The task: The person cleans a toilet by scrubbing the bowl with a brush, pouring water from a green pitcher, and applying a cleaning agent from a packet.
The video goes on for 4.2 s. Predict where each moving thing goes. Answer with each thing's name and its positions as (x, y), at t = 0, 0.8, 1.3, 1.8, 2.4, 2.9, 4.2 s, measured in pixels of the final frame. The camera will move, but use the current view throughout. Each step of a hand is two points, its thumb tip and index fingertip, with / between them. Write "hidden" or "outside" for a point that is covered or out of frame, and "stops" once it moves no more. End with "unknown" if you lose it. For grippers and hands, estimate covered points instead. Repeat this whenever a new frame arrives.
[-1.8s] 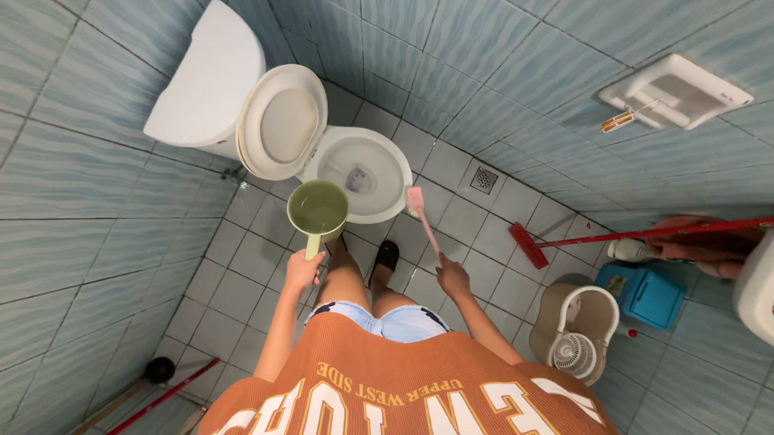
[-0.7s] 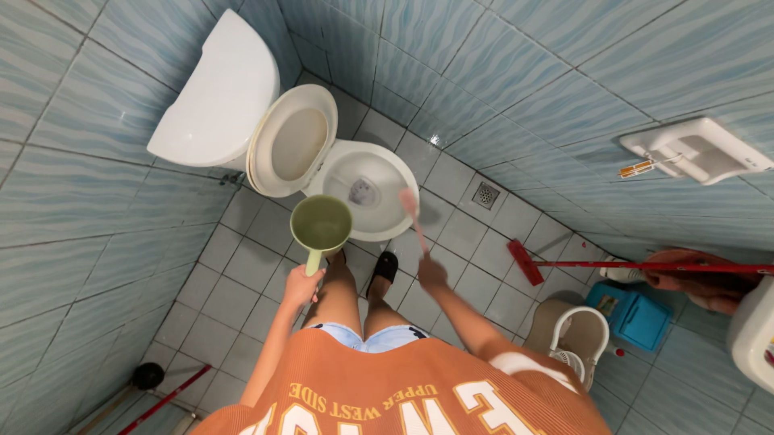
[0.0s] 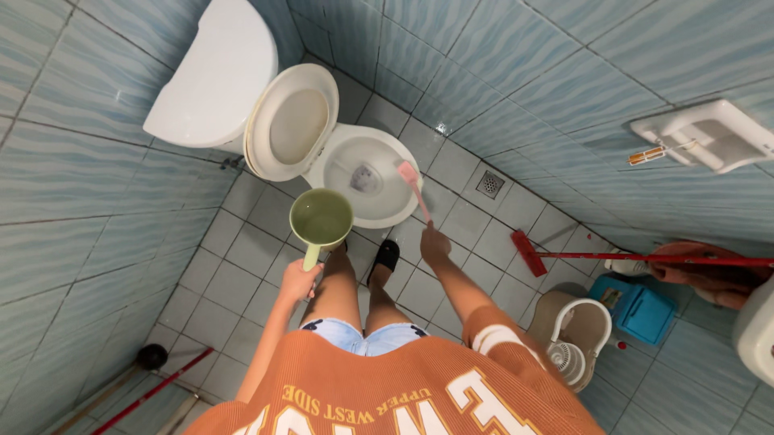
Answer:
green plastic water dipper: (321, 220) (316, 222) (301, 227) (265, 232) (249, 225) (237, 222) (242, 222)
pink toilet brush: (418, 196) (401, 247) (397, 247) (354, 232) (303, 194) (302, 195) (307, 230)
left hand: (321, 265)/(318, 272) (320, 266)/(315, 273) (310, 269)/(306, 278) (271, 276)/(266, 286) (231, 271)/(226, 276) (216, 267)/(210, 274) (219, 264)/(212, 271)
right hand: (423, 230)/(430, 218) (424, 285)/(420, 264) (420, 288)/(419, 270) (376, 263)/(373, 250) (292, 215)/(295, 213) (288, 220)/(294, 217) (298, 254)/(308, 249)

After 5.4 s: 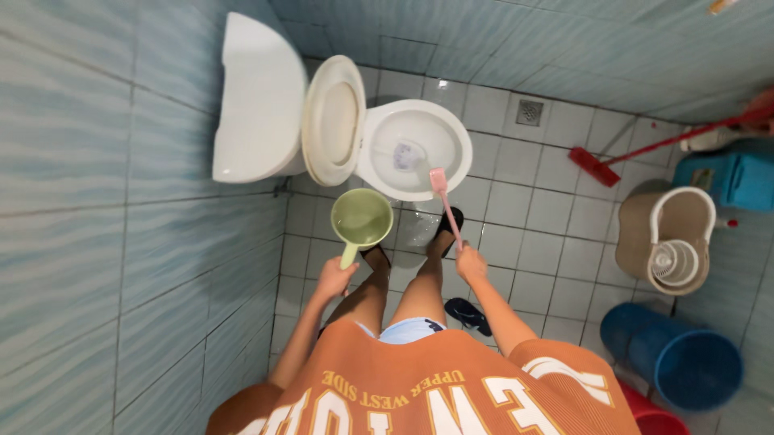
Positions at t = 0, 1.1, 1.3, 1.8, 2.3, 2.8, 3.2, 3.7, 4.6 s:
green plastic water dipper: (362, 220) (408, 163) (389, 163) (366, 211) (325, 216) (288, 215) (293, 218) (282, 224) (321, 202)
pink toilet brush: (449, 213) (451, 186) (447, 183) (395, 188) (370, 208) (357, 227) (351, 209) (348, 199) (372, 209)
left hand: (357, 263)/(352, 270) (400, 200)/(392, 203) (390, 204)/(385, 210) (366, 251)/(363, 257) (331, 258)/(327, 265) (299, 260)/(292, 271) (301, 263)/(296, 273) (294, 267)/(289, 277) (316, 244)/(307, 250)
right hand: (453, 243)/(460, 242) (448, 216)/(448, 229) (445, 216)/(445, 219) (409, 209)/(407, 200) (378, 219)/(380, 233) (368, 241)/(368, 256) (359, 217)/(364, 231) (346, 200)/(354, 212) (372, 211)/(375, 228)

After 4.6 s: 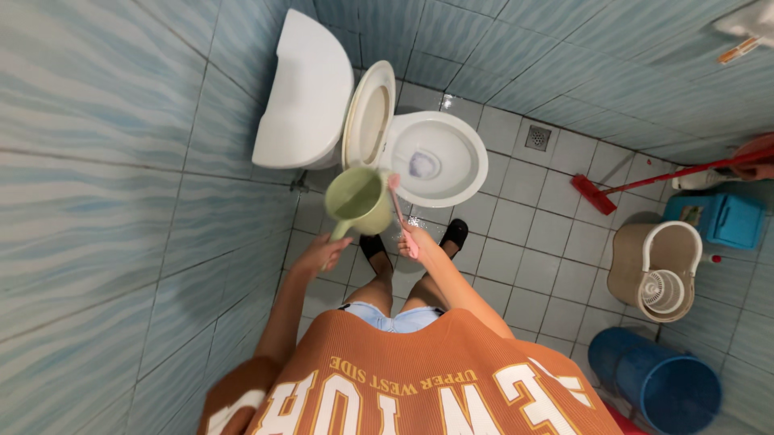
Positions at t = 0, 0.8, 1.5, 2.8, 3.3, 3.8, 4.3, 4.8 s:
green plastic water dipper: (358, 201) (387, 164) (374, 198) (381, 190) (377, 190) (374, 192) (384, 179) (384, 181)
pink toilet brush: (400, 215) (419, 223) (414, 159) (434, 138) (413, 119) (420, 116) (430, 124) (430, 119)
left hand: (349, 241)/(339, 246) (382, 209)/(376, 210) (369, 243)/(364, 245) (387, 234)/(380, 243) (385, 233)/(377, 241) (380, 235)/(375, 242) (390, 222)/(384, 231) (391, 222)/(385, 231)
right hand: (399, 217)/(401, 233) (419, 232)/(419, 241) (420, 190)/(415, 179) (447, 167)/(436, 160) (418, 144)/(414, 137) (427, 139)/(421, 146) (442, 148)/(436, 146) (437, 133)/(440, 146)

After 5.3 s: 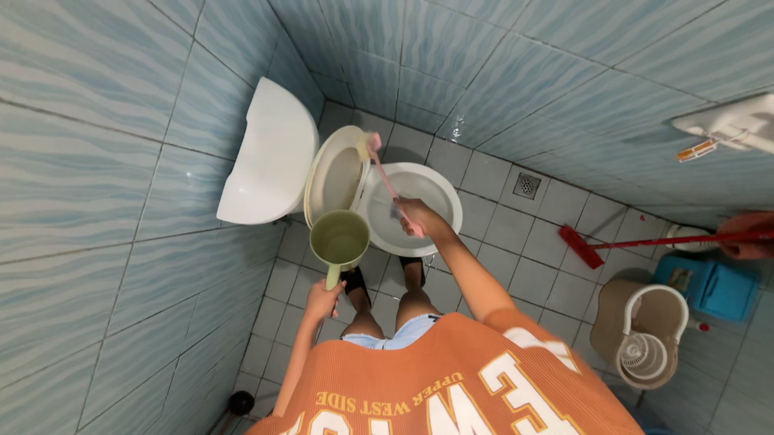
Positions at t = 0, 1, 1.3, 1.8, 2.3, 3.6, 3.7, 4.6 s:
green plastic water dipper: (339, 240) (344, 237) (343, 237) (342, 234) (343, 237) (358, 249) (369, 252) (365, 339)
pink toilet brush: (388, 185) (386, 183) (381, 184) (381, 193) (386, 201) (437, 234) (446, 232) (386, 240)
left hand: (343, 281)/(338, 291) (346, 281)/(340, 289) (346, 281)/(338, 290) (345, 278)/(338, 288) (349, 281)/(343, 290) (379, 288)/(378, 300) (393, 289)/(393, 300) (402, 364)/(407, 376)
right hand: (396, 199)/(399, 212) (396, 200)/(391, 200) (395, 207)/(391, 203) (392, 216)/(385, 216) (399, 220)/(401, 234) (454, 259)/(451, 258) (463, 252)/(463, 256) (404, 263)/(413, 261)

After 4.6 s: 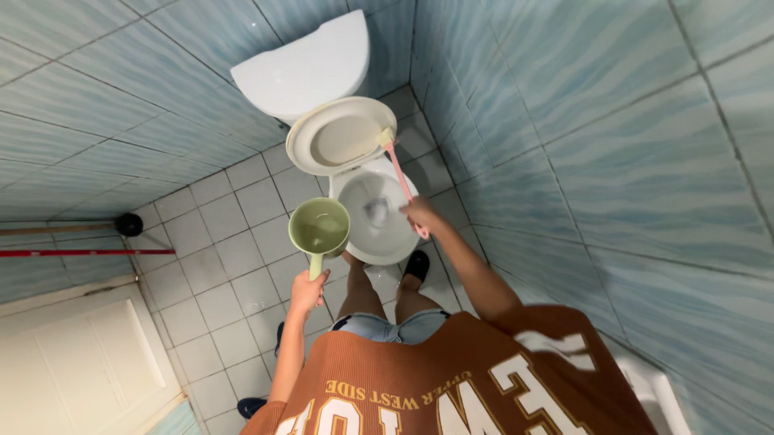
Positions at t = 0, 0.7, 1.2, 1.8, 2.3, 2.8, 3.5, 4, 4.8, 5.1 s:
green plastic water dipper: (319, 230) (311, 223) (298, 230) (298, 232) (298, 230) (293, 234) (297, 226) (314, 210) (312, 223) (324, 205)
pink toilet brush: (402, 180) (402, 174) (391, 177) (388, 184) (384, 178) (361, 172) (395, 146) (395, 165) (402, 168) (403, 169)
white toilet seat: (342, 137) (342, 137) (342, 137) (342, 137) (342, 137) (342, 137) (342, 137) (342, 137) (350, 154) (341, 139)
left hand: (328, 272)/(322, 283) (320, 264)/(315, 274) (309, 270)/(305, 281) (309, 271)/(305, 281) (307, 270)/(303, 280) (305, 274)/(302, 283) (307, 266)/(302, 275) (319, 250)/(315, 260) (318, 263)/(315, 271) (328, 246)/(324, 253)
right hand: (397, 208)/(404, 213) (401, 204)/(405, 207) (387, 200)/(393, 207) (386, 208)/(389, 212) (383, 203)/(386, 208) (364, 191)/(368, 196) (395, 159)/(399, 159) (396, 182)/(401, 186) (406, 181)/(411, 185) (415, 197)/(419, 206)

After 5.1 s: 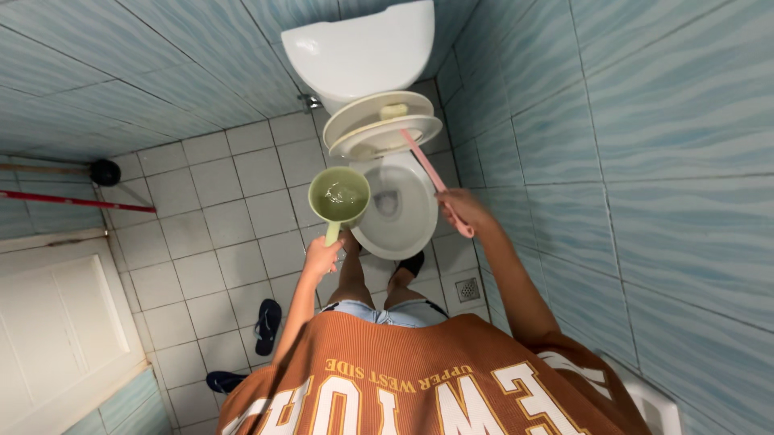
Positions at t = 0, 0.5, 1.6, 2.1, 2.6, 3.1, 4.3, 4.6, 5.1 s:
green plastic water dipper: (339, 198) (328, 184) (365, 220) (338, 241) (360, 239) (371, 237) (390, 2) outside (466, 13)
pink toilet brush: (427, 167) (436, 198) (476, 242) (452, 255) (457, 274) (411, 287) (384, 300) (380, 310) (372, 334)
white toilet seat: (386, 138) (406, 172) (459, 144) stops
left hand: (342, 240)/(337, 248) (337, 227)/(333, 234) (370, 258)/(367, 273) (350, 281)/(347, 293) (353, 281)/(345, 290) (353, 278)/(344, 285) (366, 46)/(347, 59) (355, 42)/(342, 38) (427, 92)/(432, 52)
right hand: (438, 195)/(440, 204) (453, 220)/(456, 228) (484, 274)/(487, 270) (469, 294)/(469, 278) (447, 308)/(460, 298) (412, 321)/(413, 314) (361, 298)/(357, 301) (356, 305)/(354, 306) (353, 328)/(349, 326)

